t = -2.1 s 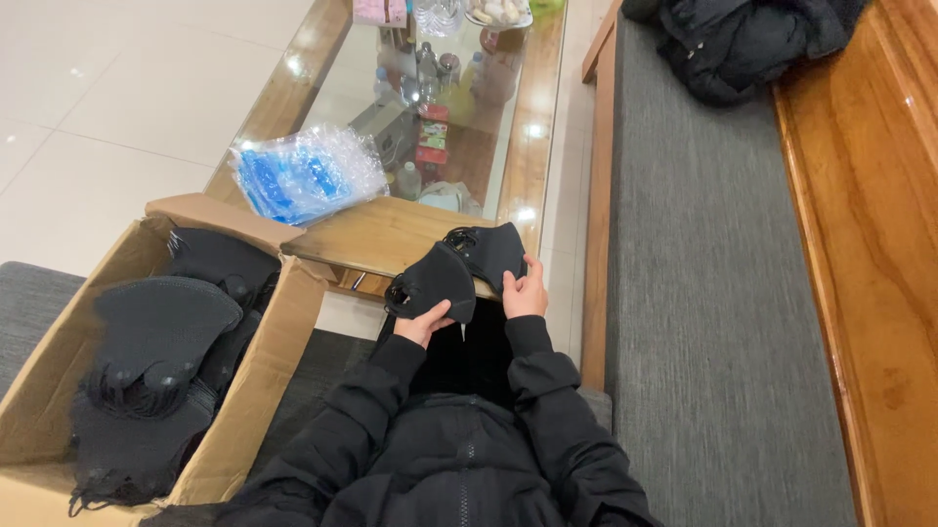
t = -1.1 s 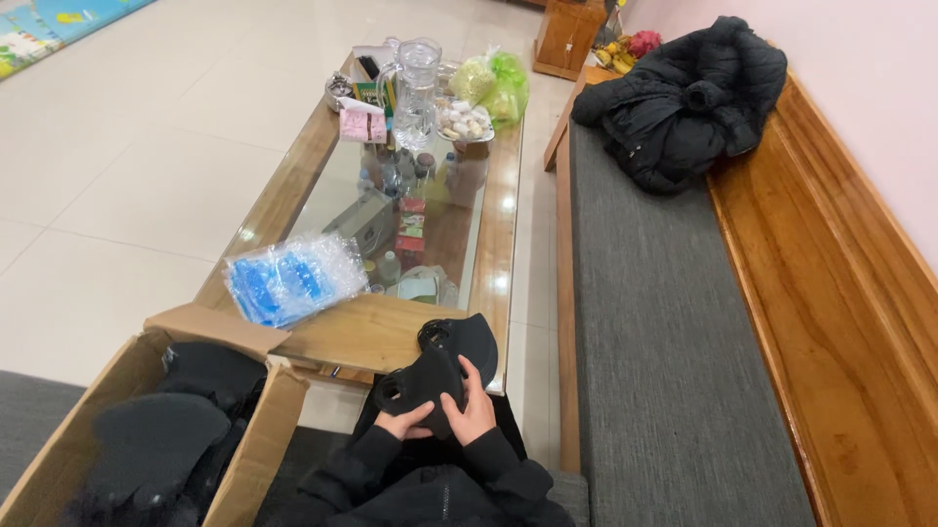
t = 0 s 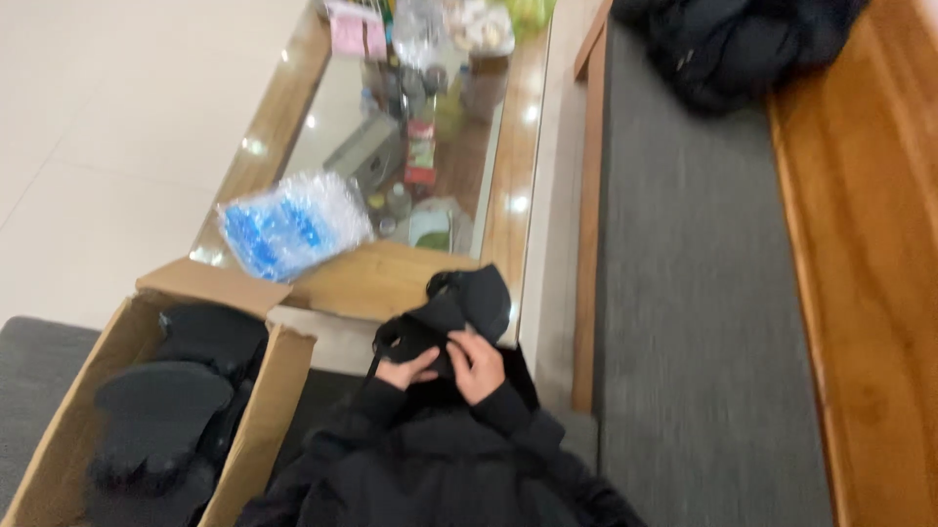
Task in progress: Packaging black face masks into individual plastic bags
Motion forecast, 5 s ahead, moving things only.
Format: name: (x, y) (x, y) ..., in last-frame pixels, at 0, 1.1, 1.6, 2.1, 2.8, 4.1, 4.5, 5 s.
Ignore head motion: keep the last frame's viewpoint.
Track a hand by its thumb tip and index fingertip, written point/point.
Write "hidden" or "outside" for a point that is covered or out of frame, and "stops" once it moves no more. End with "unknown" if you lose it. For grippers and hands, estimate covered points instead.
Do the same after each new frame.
bunch of black face masks: (416, 337) (407, 325) (421, 325) (433, 336) (431, 350) (386, 331) (400, 330) (429, 331)
black face mask: (435, 319) (480, 299) (481, 294) (481, 291) (481, 291) hidden hidden hidden
left hand: (438, 346)/(416, 333) (418, 340)/(406, 330) (424, 334)/(416, 322) (441, 351)/(437, 338) (443, 358)/(437, 345) (399, 342)/(377, 339) (419, 341)/(397, 334) (439, 344)/(431, 332)
right hand: (449, 345)/(448, 335) (491, 320)/(501, 308) (485, 313)/(484, 306) (455, 331)/(466, 299) (456, 328)/(459, 309) (490, 320)/(502, 311) (487, 319)/(505, 302) (452, 325)/(468, 294)

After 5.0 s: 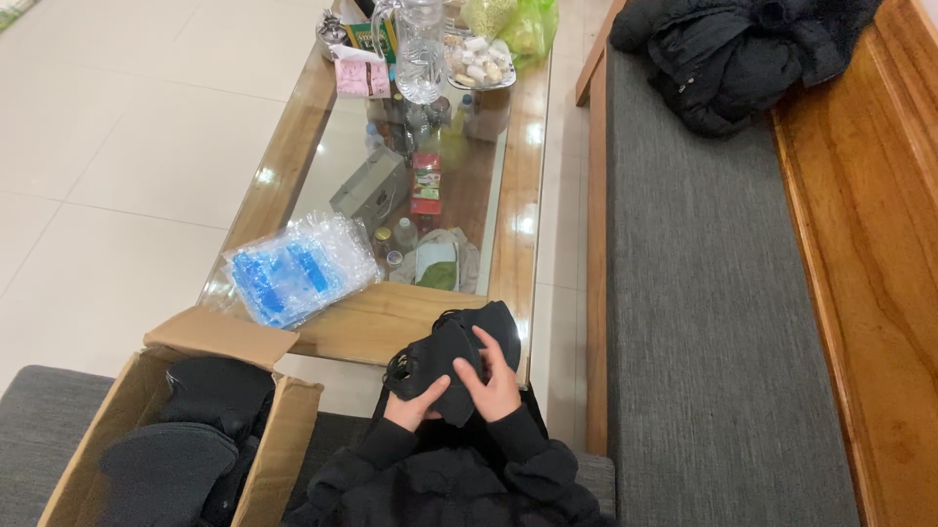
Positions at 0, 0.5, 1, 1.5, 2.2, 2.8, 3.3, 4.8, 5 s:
bunch of black face masks: (435, 367) (441, 383) (425, 379) (407, 365) (401, 363) (439, 384) (433, 395) (404, 364) (411, 365)
black face mask: hidden hidden (434, 366) (460, 335) (482, 332) (485, 324) (485, 324) hidden hidden
left hand: (446, 380)/(438, 366) (456, 396)/(452, 383) (442, 384)/(437, 375) (428, 378)/(406, 372) (417, 379)/(398, 374) (457, 394)/(443, 378) (455, 405)/(446, 385) (422, 381)/(406, 385) (424, 380)/(411, 384)
right hand: (459, 362)/(474, 328) (465, 359)/(469, 332) (457, 370)/(461, 354) (479, 356)/(482, 352) (504, 353)/(520, 342) (461, 360)/(471, 327) (458, 360)/(456, 358) (499, 347)/(512, 332) (497, 348)/(509, 332)

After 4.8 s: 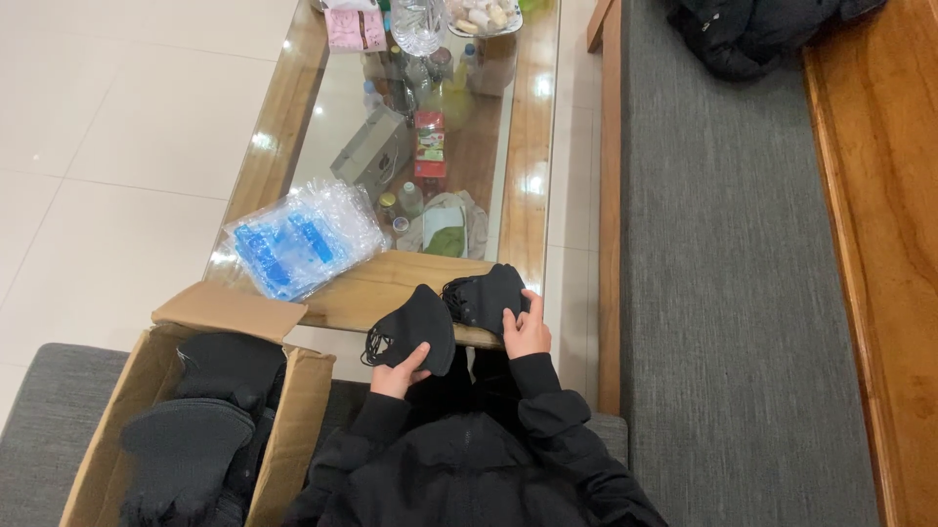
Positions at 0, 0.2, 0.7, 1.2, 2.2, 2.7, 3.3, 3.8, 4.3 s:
bunch of black face masks: (413, 331) (420, 331) (449, 347) (451, 357) (413, 339) (419, 337) (415, 339) (446, 344) (457, 364)
left hand: (432, 348)/(417, 351) (435, 346)/(422, 350) (462, 355)/(453, 345) (469, 368)/(461, 362) (427, 347)/(408, 349) (432, 353)/(415, 348) (427, 352)/(408, 347) (457, 347)/(448, 341) (470, 369)/(463, 364)
right hand: (510, 311)/(523, 295) (507, 312)/(519, 296) (467, 326)/(476, 294) (472, 329)/(477, 324) (506, 302)/(507, 298) (507, 303)/(518, 293) (512, 304)/(523, 294) (466, 324)/(480, 294) (479, 322)/(472, 309)

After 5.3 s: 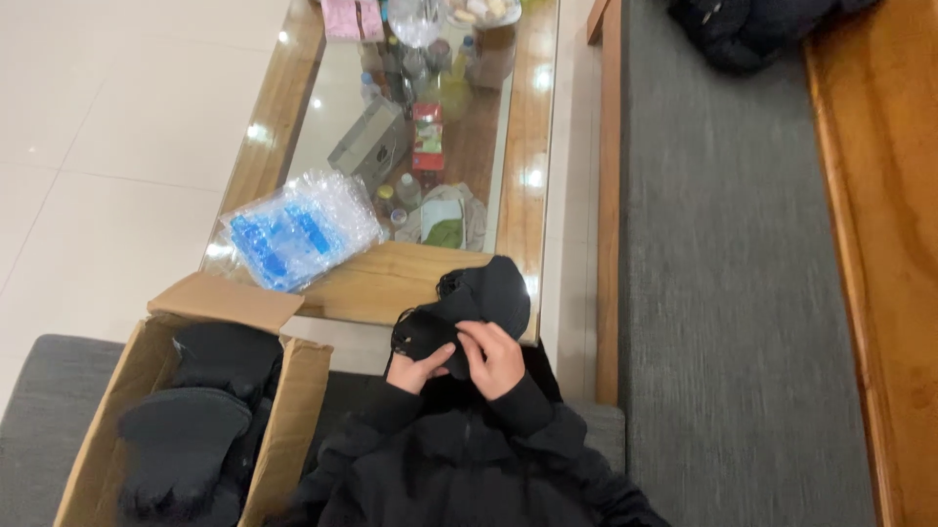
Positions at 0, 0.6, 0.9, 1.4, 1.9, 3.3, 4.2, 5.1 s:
bunch of black face masks: (428, 335) (392, 330) (407, 327) (419, 327) (448, 331) (433, 336) (404, 329) (410, 331)
black face mask: (443, 319) (487, 289) (487, 288) (487, 289) (493, 286) (493, 286) hidden hidden
black face mask: hidden hidden hidden hidden hidden (444, 318) (487, 287) (486, 288)
left hand: (456, 348)/(443, 332) (410, 344)/(394, 349) (425, 340)/(407, 341) (425, 339)/(409, 341) (453, 343)/(455, 337) (453, 350)/(450, 342) (412, 339)/(393, 335) (419, 340)/(414, 347)
right hand: (461, 335)/(455, 327) (508, 295)/(517, 289) (509, 298)/(522, 282) (509, 296)/(516, 281) (465, 321)/(473, 290) (466, 330)/(464, 323) (504, 301)/(516, 284) (504, 302)/(518, 279)

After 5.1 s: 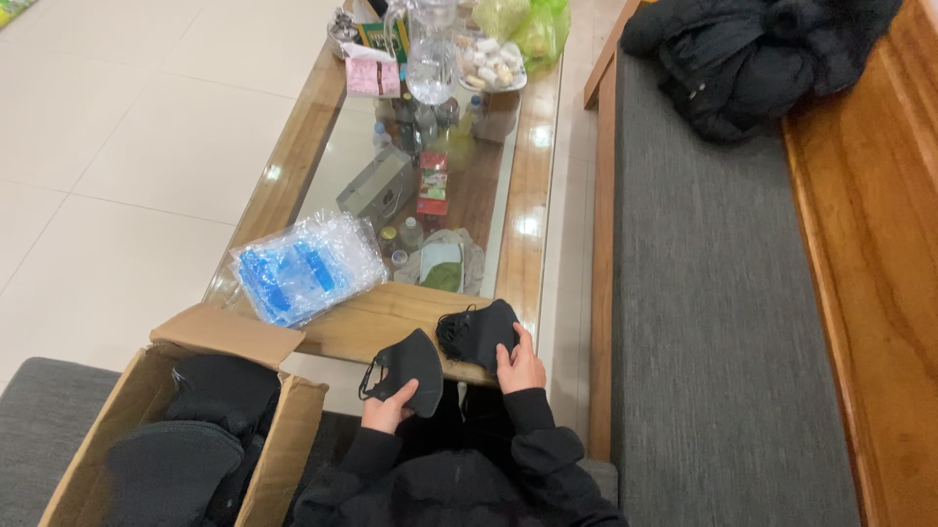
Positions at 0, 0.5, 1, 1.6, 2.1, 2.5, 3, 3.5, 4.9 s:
bunch of black face masks: (407, 372) (405, 374) (418, 378) (451, 390) (448, 412) (433, 398) (436, 391) (435, 400) (455, 399)
black face mask: hidden hidden hidden hidden hidden (440, 385) (476, 339) (485, 334) (491, 346)
left hand: (416, 381)/(410, 388) (420, 385)/(404, 395) (435, 379)/(418, 382) (453, 403)/(454, 389) (456, 413)/(457, 401) (447, 398)/(445, 388) (446, 404)/(416, 389) (447, 412)/(432, 392) (471, 412)/(465, 404)
right hand: (501, 347)/(516, 325) (506, 346)/(519, 329) (502, 348)/(524, 331) (466, 375)/(468, 345) (465, 386)/(468, 388) (459, 409)/(459, 397) (491, 361)/(496, 354) (506, 349)/(519, 329) (472, 396)/(478, 364)

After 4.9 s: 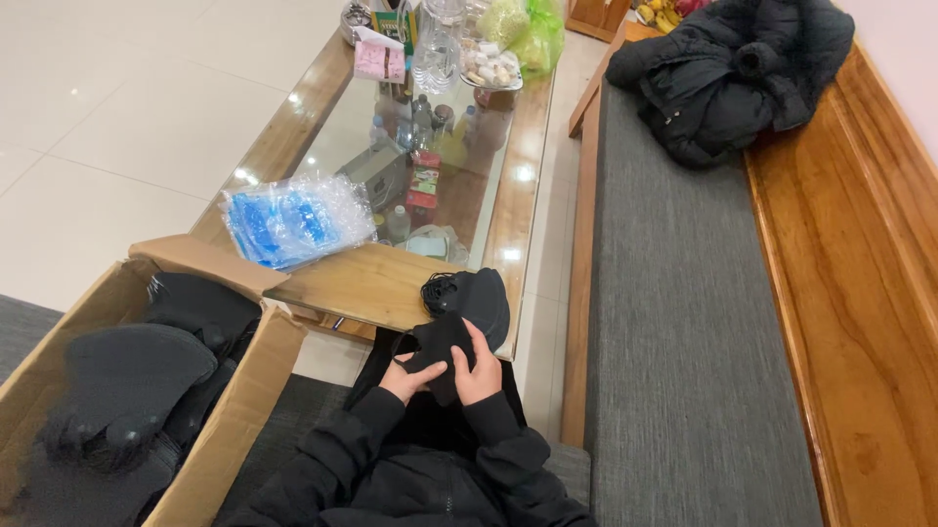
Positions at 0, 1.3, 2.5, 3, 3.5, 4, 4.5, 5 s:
bunch of black face masks: (437, 351) (423, 342) (415, 337) (425, 341) stops
black face mask: hidden (429, 331) (474, 298) stops
left hand: (452, 366)/(446, 361) (439, 357)/(428, 348) (428, 344)/(411, 338) (434, 348)/(423, 343) (437, 356)/(429, 361) (434, 355)/(426, 356) (435, 358)/(428, 357) (413, 340)/(420, 343)
right hand: (455, 347)/(463, 316) (452, 350)/(451, 344) (490, 318)/(505, 302) (488, 320)/(493, 300) (488, 319)/(493, 300) (489, 319)/(494, 300) (452, 339)/(455, 331) (447, 339)/(441, 333)

